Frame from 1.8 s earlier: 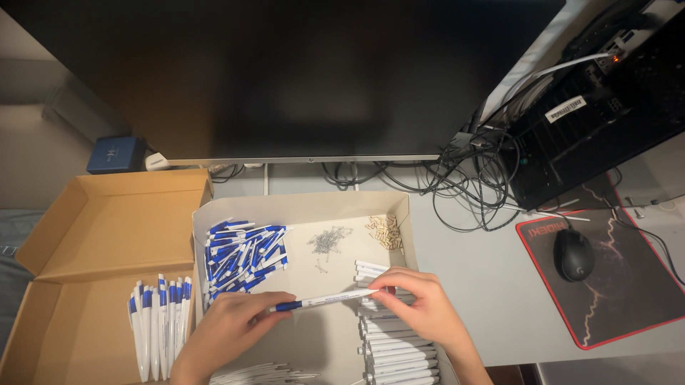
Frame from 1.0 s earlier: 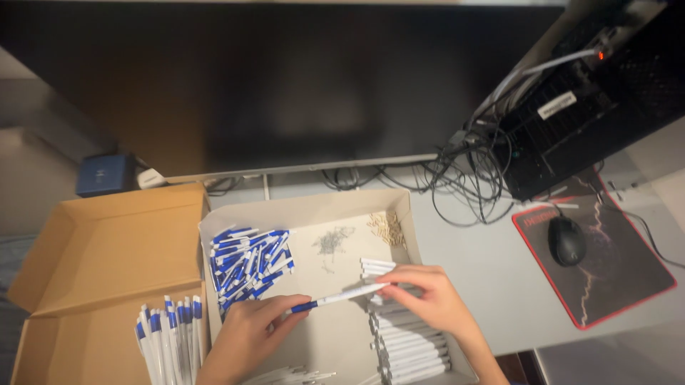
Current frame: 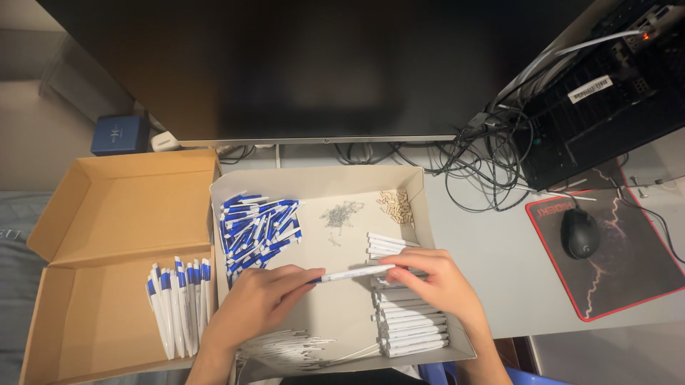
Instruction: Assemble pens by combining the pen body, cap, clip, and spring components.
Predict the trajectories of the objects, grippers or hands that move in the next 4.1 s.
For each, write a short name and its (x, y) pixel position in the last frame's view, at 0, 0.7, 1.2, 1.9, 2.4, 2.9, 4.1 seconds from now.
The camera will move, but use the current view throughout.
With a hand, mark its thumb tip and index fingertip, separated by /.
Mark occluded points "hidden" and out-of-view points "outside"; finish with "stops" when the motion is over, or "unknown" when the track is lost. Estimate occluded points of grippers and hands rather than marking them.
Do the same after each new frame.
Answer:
right hand: (391, 271)/(379, 263) (391, 269)/(388, 268) (391, 272)/(386, 272) (390, 272)/(384, 276) (390, 270)/(384, 270) (391, 269)/(392, 288) (384, 278)/(377, 267)

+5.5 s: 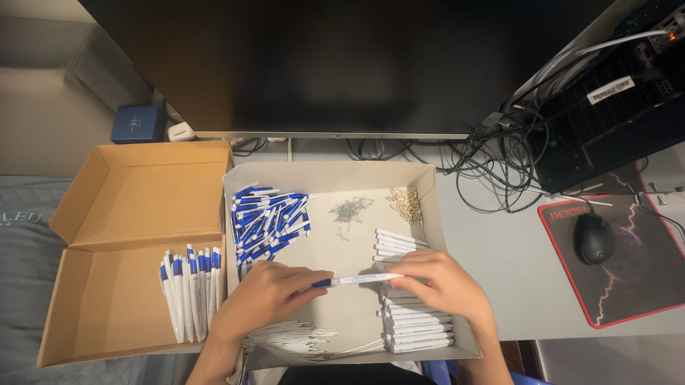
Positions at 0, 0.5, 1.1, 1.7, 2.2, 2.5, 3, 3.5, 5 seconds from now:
white pen with blue cap: (354, 279) (355, 278) (355, 282) (357, 284) (354, 286) (354, 283) (354, 286) (355, 284) (178, 276)
left hand: (324, 291)/(330, 275) (323, 289)/(330, 274) (322, 289)/(329, 277) (322, 292)/(325, 287) (325, 298)/(330, 285) (324, 294)/(329, 283) (327, 299)/(331, 286) (326, 292)/(330, 279) (186, 247)/(180, 232)
right hand: (391, 279)/(391, 286) (393, 277)/(388, 285) (391, 284)/(395, 292) (391, 285)/(387, 289) (392, 283)/(403, 294) (391, 285)/(382, 276) (390, 283)/(404, 292) (391, 280)/(409, 296) (389, 277)/(392, 281)

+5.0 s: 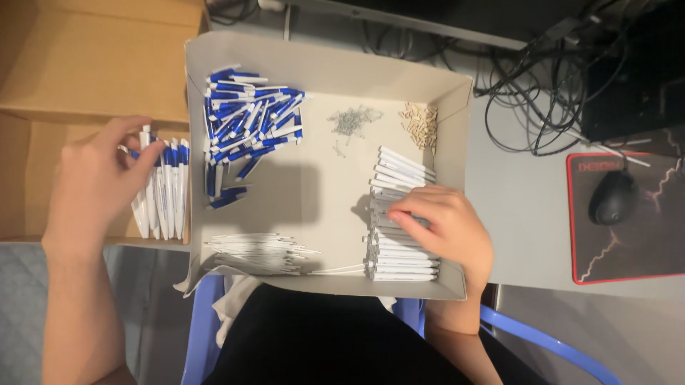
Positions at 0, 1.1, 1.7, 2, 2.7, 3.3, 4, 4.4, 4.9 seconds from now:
left hand: (157, 147)/(148, 127) (277, 241)/(272, 234) (271, 228)/(268, 239) (316, 213)/(308, 220) (320, 173)/(322, 168) (338, 165)/(328, 172) (338, 168)/(326, 174) (335, 165)/(324, 174) (326, 163)/(323, 170)
right hand: (391, 213)/(392, 217) (402, 177)/(407, 173) (376, 193)/(386, 190) (364, 209)/(375, 191) (354, 189)/(383, 205) (346, 210)/(367, 217) (347, 209)/(357, 214) stops

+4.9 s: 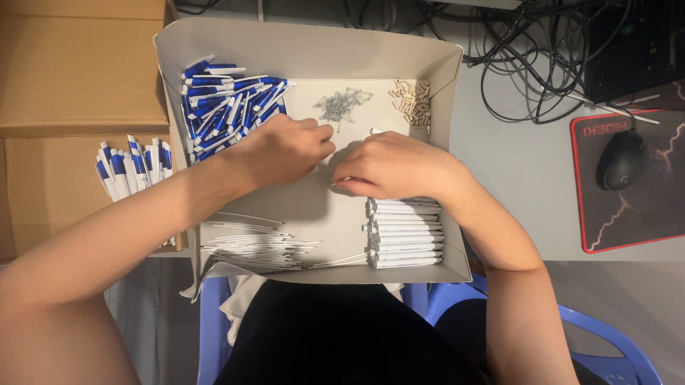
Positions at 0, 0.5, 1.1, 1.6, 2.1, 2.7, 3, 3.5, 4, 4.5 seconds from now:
left hand: (317, 143)/(314, 151) (311, 133)/(310, 137) (330, 147)/(336, 143) (345, 177)/(344, 180) (345, 183)/(344, 184) (347, 182)/(339, 185) (338, 186)/(343, 183) (349, 184)/(342, 193) (340, 182)/(335, 193) (337, 175)/(329, 186)
right hand: (340, 184)/(353, 190) (339, 182)/(353, 188) (336, 187)/(344, 187) (338, 191)/(358, 187) (336, 195)/(365, 188) (335, 192)/(370, 186) (350, 191)/(370, 181) (531, 381)/(551, 343) (411, 234)/(429, 253) (399, 126)/(387, 136)

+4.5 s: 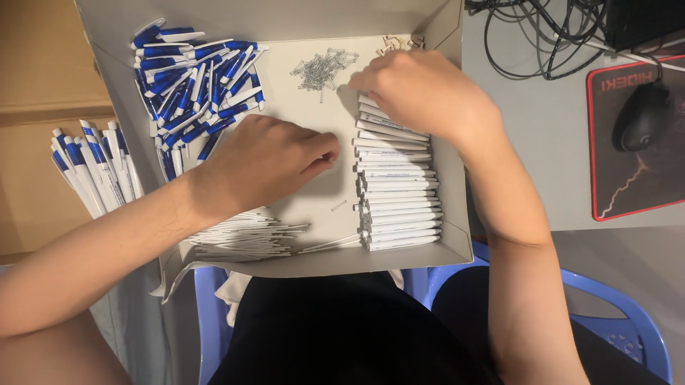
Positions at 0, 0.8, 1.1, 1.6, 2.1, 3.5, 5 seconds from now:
thin white ink refill: hidden (334, 142) (334, 126) (312, 108) (307, 122) hidden hidden
white pen barrel: hidden hidden (359, 88) (358, 110) (356, 121) (335, 155) (339, 149)
blue pen cap with white clip: hidden hidden hidden hidden hidden (227, 109) (279, 135)
small metal spring: hidden (341, 138) (338, 126) (320, 108) hidden hidden hidden
left hand: (320, 146)/(312, 159) (330, 149)/(321, 149) (315, 131)/(316, 123) (296, 113)/(287, 112) (302, 114)/(300, 111) (221, 112)/(221, 109) (289, 148)/(285, 134)
right hand: (388, 86)/(375, 99) (389, 90)/(384, 102) (367, 90)/(349, 84) (357, 112)/(333, 102) (341, 121)/(319, 113) (322, 168)/(321, 160) (324, 163)/(324, 161)

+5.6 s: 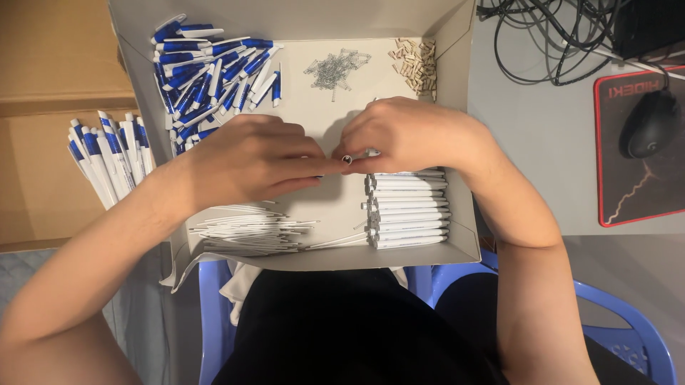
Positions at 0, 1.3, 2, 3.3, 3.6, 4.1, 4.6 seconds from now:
right hand: (341, 176)/(361, 165) (439, 77)/(443, 91) (424, 81)/(433, 87) (364, 153)/(368, 158) (369, 155)/(367, 160) (366, 153)/(371, 158) (361, 154)/(366, 157)

